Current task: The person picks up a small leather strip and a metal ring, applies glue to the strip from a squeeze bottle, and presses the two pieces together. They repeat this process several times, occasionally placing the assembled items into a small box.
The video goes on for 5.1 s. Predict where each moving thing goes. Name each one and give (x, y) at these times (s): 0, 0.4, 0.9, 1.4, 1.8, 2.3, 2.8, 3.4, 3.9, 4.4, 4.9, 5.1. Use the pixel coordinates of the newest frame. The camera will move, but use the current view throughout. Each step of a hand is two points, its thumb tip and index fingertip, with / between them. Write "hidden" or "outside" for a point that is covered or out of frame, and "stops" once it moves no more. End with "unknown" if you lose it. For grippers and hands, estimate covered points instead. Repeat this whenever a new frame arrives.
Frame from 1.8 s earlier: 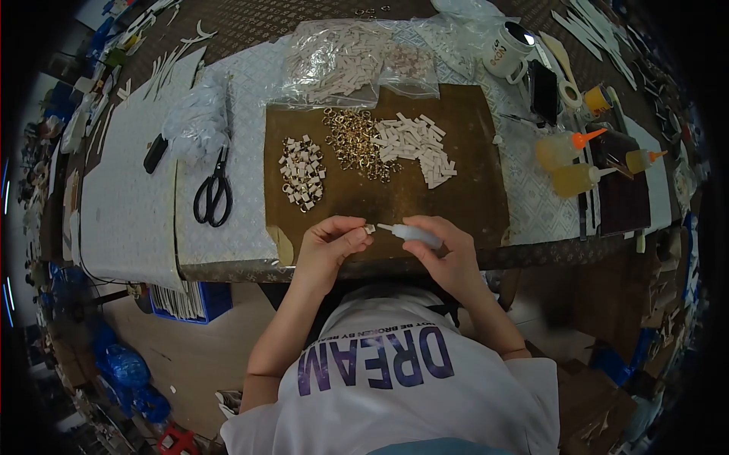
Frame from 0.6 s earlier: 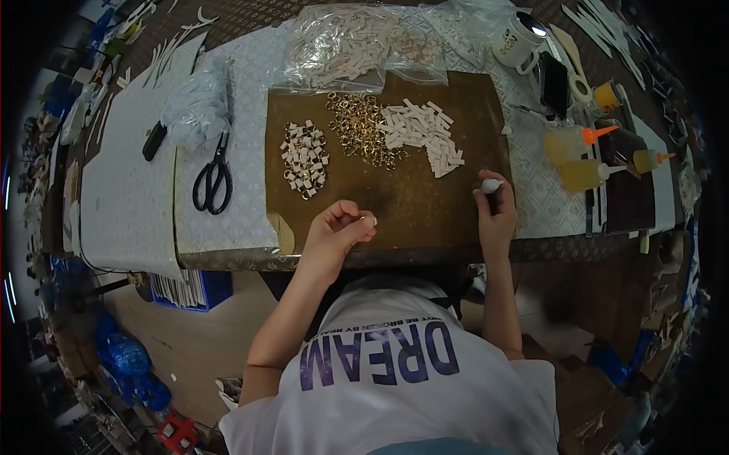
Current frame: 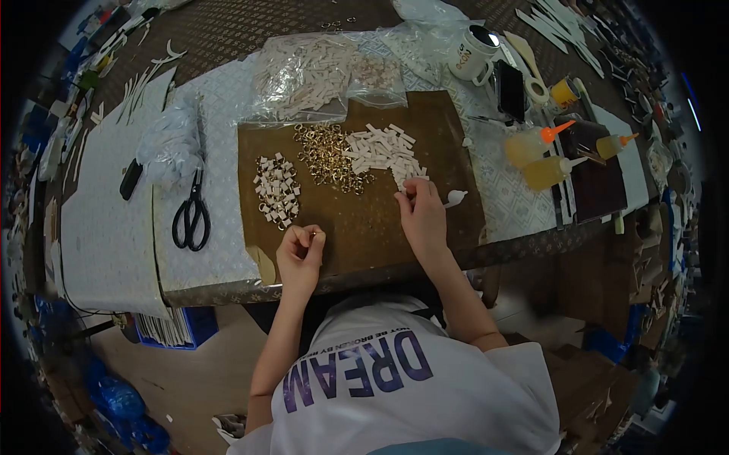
gold ring with folded leather strip: (314, 234) (317, 237) (322, 233) (341, 248) (340, 244) (342, 243) (341, 245) hidden hidden hidden hidden hidden
small cream leather strip: hidden (387, 195) (353, 225) (342, 237) (346, 233) (352, 228) (354, 229) (373, 228) (371, 216) (352, 244) stops
gold metal ring: hidden hidden hidden hidden hidden hidden hidden hidden (355, 215) (355, 243) stops
left hand: (321, 235)/(306, 246) (323, 239)/(307, 253) (321, 236)/(315, 237) (336, 258)/(337, 249) (335, 249)/(336, 239) (335, 253)/(336, 244) (332, 253)/(331, 244) (320, 181)/(319, 175) (350, 215)/(352, 207) (343, 242)/(353, 231) (345, 249)/(346, 239) (346, 251)/(348, 240)
right hand: (401, 195)/(409, 186) (394, 201)/(396, 193) (357, 240)/(355, 234) (348, 251)/(348, 247) (345, 244)/(345, 244) (349, 247)/(349, 235) (351, 243)/(351, 233) (382, 228)/(377, 223) (382, 219)/(376, 214) (365, 242)/(361, 237) (357, 253)/(360, 249) (359, 251)/(361, 249)

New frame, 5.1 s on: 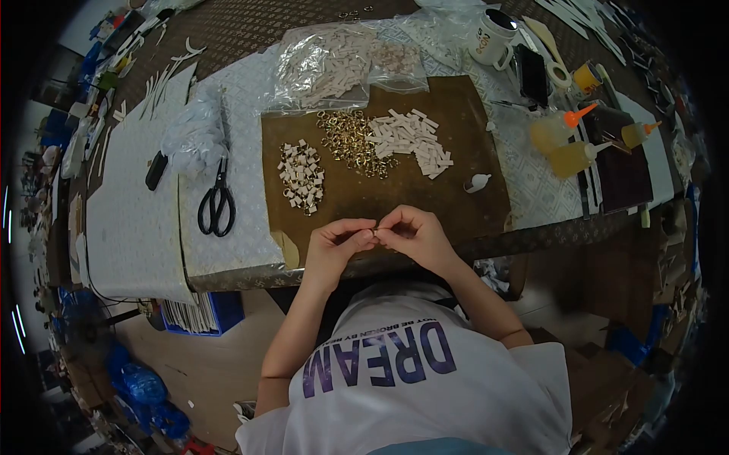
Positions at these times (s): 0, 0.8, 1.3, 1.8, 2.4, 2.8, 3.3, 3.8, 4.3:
small white glue bottle: (478, 182) (467, 184) (413, 223) (408, 225) (410, 220) (432, 195) (473, 165) stops
small cream leather strip: (375, 232) (374, 213) (373, 218) (375, 224) (368, 221) (368, 219) hidden hidden hidden
gold metal ring: (375, 229) (372, 211) (372, 214) (374, 221) (365, 222) (364, 217) hidden hidden hidden
left hand: (368, 234)/(371, 223) (364, 215)/(365, 204) (366, 218)/(366, 208) (369, 229)/(369, 217) (356, 225)/(359, 215) (356, 221)/(357, 209) unknown
right hand: (382, 234)/(383, 232) (453, 196)/(459, 172) (405, 236)/(407, 206) (403, 239)/(403, 213) (406, 230)/(403, 212) (433, 206)/(424, 188) (465, 171)/(471, 155) (468, 184)/(483, 174) (352, 83)/(362, 71)

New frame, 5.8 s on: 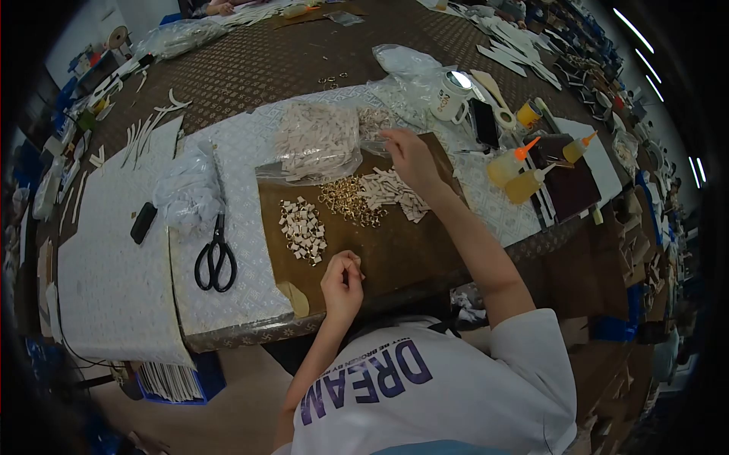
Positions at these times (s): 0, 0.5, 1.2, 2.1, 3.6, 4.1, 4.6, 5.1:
large clear bag of leather strips: (319, 141) (319, 141) (319, 141) (319, 141) (319, 141) (311, 141) (291, 126) (298, 126)
right hand: (385, 146)/(384, 134) (368, 146)/(370, 145) (367, 133)/(366, 137) (369, 156)/(367, 155) (555, 248)/(562, 236) (297, 156)/(312, 129) (273, 139)/(272, 113) (321, 136)/(314, 113)

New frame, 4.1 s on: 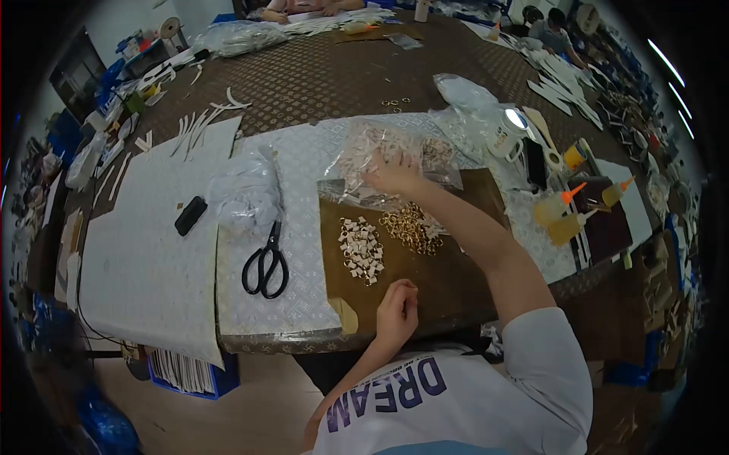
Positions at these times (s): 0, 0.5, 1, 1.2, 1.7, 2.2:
small cream leather strip: hidden hidden hidden (407, 285) (418, 299) hidden
gold metal ring: hidden hidden hidden (405, 284) (417, 298) hidden
large clear bag of leather strips: (376, 163) (356, 145) (362, 146) stops
left hand: (413, 295)/(412, 298) (414, 295)/(412, 293) (402, 289)/(398, 290) (402, 289)/(396, 284) (412, 299)/(412, 292) (350, 200)/(351, 194)
right hand: (362, 176)/(378, 151) (336, 155)/(337, 128) (397, 163)/(392, 139) (432, 275)/(430, 265) (422, 301)/(421, 300) (445, 293)/(447, 287)

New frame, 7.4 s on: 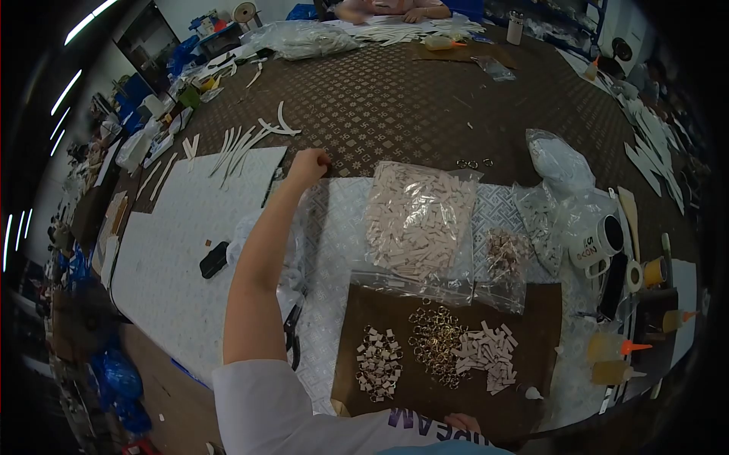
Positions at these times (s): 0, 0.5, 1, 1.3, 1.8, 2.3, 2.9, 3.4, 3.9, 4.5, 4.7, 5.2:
small dark scrap: (326, 160) (308, 147) (388, 227) (524, 396) hidden hidden hidden hidden hidden hidden hidden hidden
left hand: (324, 168)/(326, 161) (305, 145)/(307, 144) (379, 230)/(381, 222) (517, 400)/(522, 388) outside outside/(532, 447) outside (513, 439)/(519, 435) (504, 411)/(519, 399) (514, 362)/(514, 358) (517, 360)/(518, 355) (453, 437)/(457, 434)

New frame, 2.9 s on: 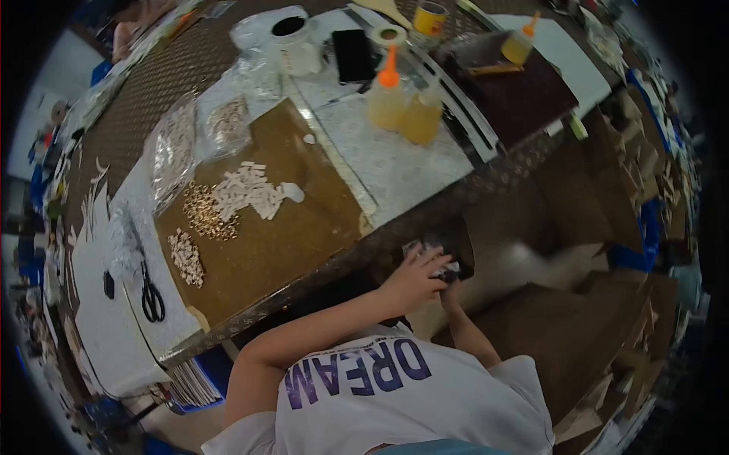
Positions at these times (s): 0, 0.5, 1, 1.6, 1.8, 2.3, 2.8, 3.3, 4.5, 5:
small cream leather strip: hidden hidden hidden hidden hidden (244, 264) (248, 262) (247, 257) (233, 279) (262, 245)
gold metal ring: hidden hidden hidden hidden hidden hidden hidden (209, 235) (232, 280) (257, 247)
left hand: (438, 281)/(450, 278) (271, 238)/(267, 230) (259, 221)/(254, 200) (251, 179)/(246, 175) (236, 174)/(236, 170) (236, 273)/(235, 268) (194, 259)/(191, 253) (207, 238)/(205, 234) (230, 285)/(231, 275) (356, 316)/(367, 297)
right hand: (440, 272)/(439, 265) (406, 275)/(397, 275) (290, 224)/(293, 221) (302, 217)/(301, 214) (296, 228)/(289, 226) (250, 267)/(249, 264) (253, 258)/(252, 259) (252, 254)/(251, 252) (235, 283)/(235, 275) (262, 244)/(264, 241)

